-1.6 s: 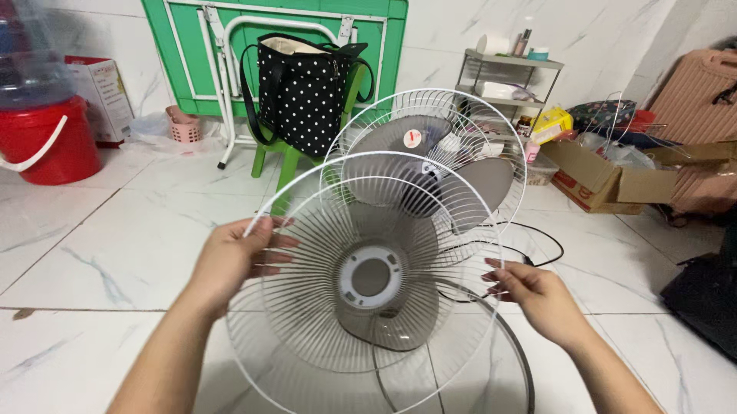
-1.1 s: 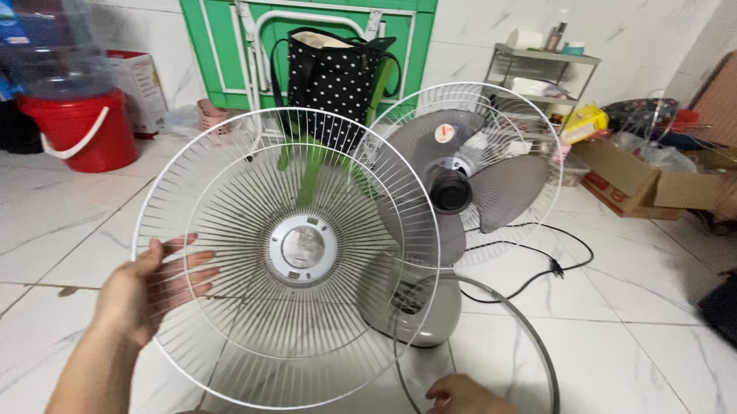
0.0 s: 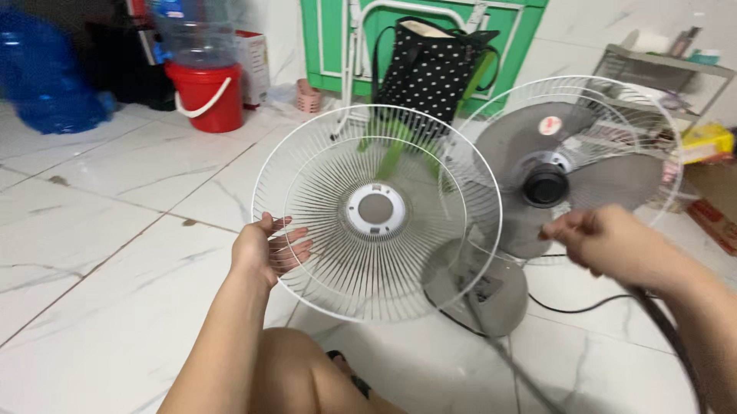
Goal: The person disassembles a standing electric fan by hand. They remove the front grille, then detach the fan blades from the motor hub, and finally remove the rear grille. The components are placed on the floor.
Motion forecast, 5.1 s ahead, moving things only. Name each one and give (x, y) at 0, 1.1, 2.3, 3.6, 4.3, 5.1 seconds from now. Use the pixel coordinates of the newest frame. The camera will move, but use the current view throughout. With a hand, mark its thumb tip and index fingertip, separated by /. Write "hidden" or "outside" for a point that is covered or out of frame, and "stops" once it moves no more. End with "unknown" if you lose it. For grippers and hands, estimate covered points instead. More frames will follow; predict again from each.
white wire front fan grille: (375, 209) (342, 257) (352, 257) stops
gray plastic grille rim ring: (587, 345) (343, 234) (346, 266) stops
gray three-blade fan propeller: (545, 184) (545, 184) (545, 184) (558, 183) (561, 182) (564, 180)
black blade cap nut: (546, 187) (546, 187) (546, 187) (560, 189) stops
left hand: (265, 216)/(289, 220) (290, 261)/(304, 273) (304, 263)/(254, 254) (489, 225)/(482, 187) (512, 141)/(489, 142) (522, 139)/(507, 148)
right hand: (547, 231)/(545, 241) (341, 273)/(341, 271) (395, 305)/(398, 281) (544, 195)/(573, 203) (545, 192)/(570, 216) (547, 195)/(575, 212)

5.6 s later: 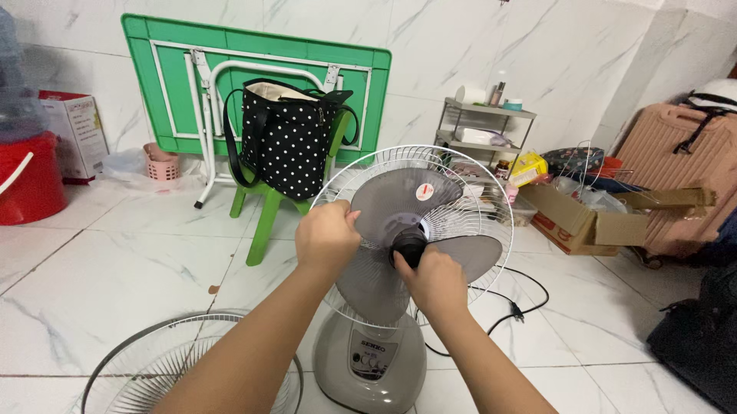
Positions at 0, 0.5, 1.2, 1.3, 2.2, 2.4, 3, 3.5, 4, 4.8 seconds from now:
black blade cap nut: (409, 248) (412, 249) (420, 247) (422, 246) (423, 254) (421, 253) stops
left hand: (357, 213)/(347, 221) (358, 214)/(351, 223) (353, 237)/(346, 256) (355, 234)/(346, 251) (348, 214)/(332, 200) (334, 216)/(320, 191) (323, 234)/(320, 193) (356, 228)/(343, 237) (358, 224)/(348, 230) (357, 225)/(351, 225)
right hand: (396, 256)/(425, 267) (400, 251)/(420, 272) (416, 241)/(426, 264) (415, 241)/(428, 263) (416, 253)/(444, 260) (413, 246)/(440, 256) (408, 255)/(431, 255) (412, 246)/(433, 254) (406, 251)/(428, 261) (406, 252)/(428, 252)

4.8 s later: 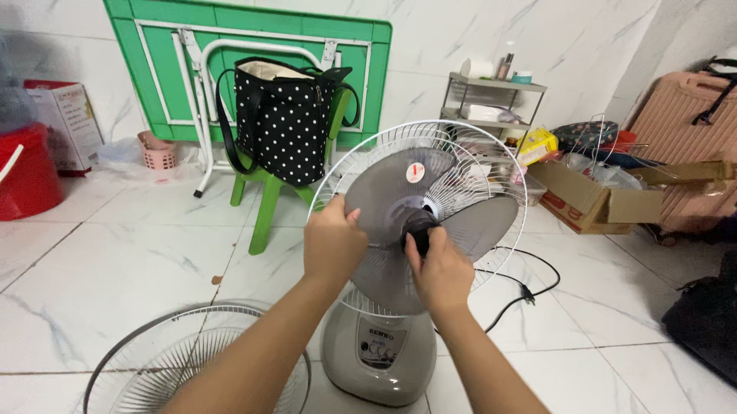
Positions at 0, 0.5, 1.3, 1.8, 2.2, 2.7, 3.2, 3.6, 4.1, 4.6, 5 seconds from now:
left hand: (355, 211)/(348, 211) (354, 220)/(349, 224) (349, 217)/(343, 226) (349, 220)/(339, 218) (352, 252)/(329, 229) (352, 276)/(339, 252) (377, 272)/(366, 257) (391, 254)/(381, 240) (390, 245)/(387, 235) (395, 249)/(393, 223) (396, 254)/(394, 230)
right hand: (408, 238)/(432, 237) (422, 228)/(441, 237) (429, 225)/(437, 257) (409, 244)/(436, 248) (411, 242)/(438, 249) (406, 247)/(435, 250) (406, 244)/(437, 249) (413, 235)/(439, 247) (409, 236)/(431, 253) stops

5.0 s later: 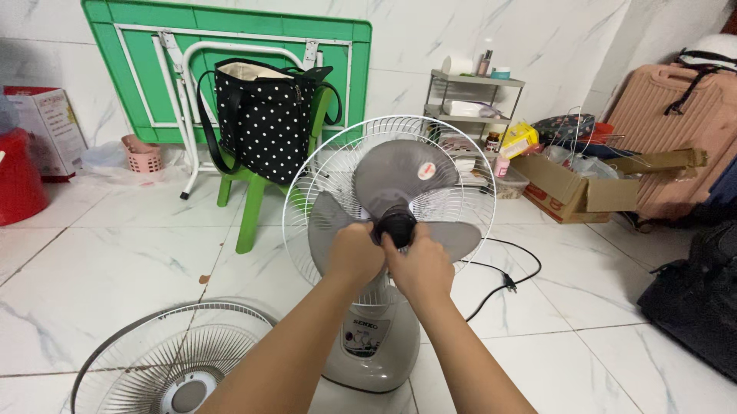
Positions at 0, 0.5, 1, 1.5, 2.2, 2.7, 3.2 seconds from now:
gray three-blade fan propeller: (395, 221) (393, 223) (393, 227) (393, 227) (397, 237) (386, 261) (270, 305)
black blade cap nut: (396, 229) (395, 231) (466, 214) (410, 208) (420, 216) (417, 236) (302, 273)
left hand: (374, 246)/(372, 224) (371, 251)/(372, 242) (379, 238)/(365, 229) (378, 236)/(372, 235) (379, 243)/(375, 255) (367, 263)/(363, 271) (245, 306)/(240, 318)
right hand: (386, 231)/(410, 245) (383, 237)/(409, 248) (463, 220)/(455, 230) (406, 214)/(426, 219) (417, 222)/(437, 228) (414, 244)/(428, 247) (302, 284)/(314, 288)

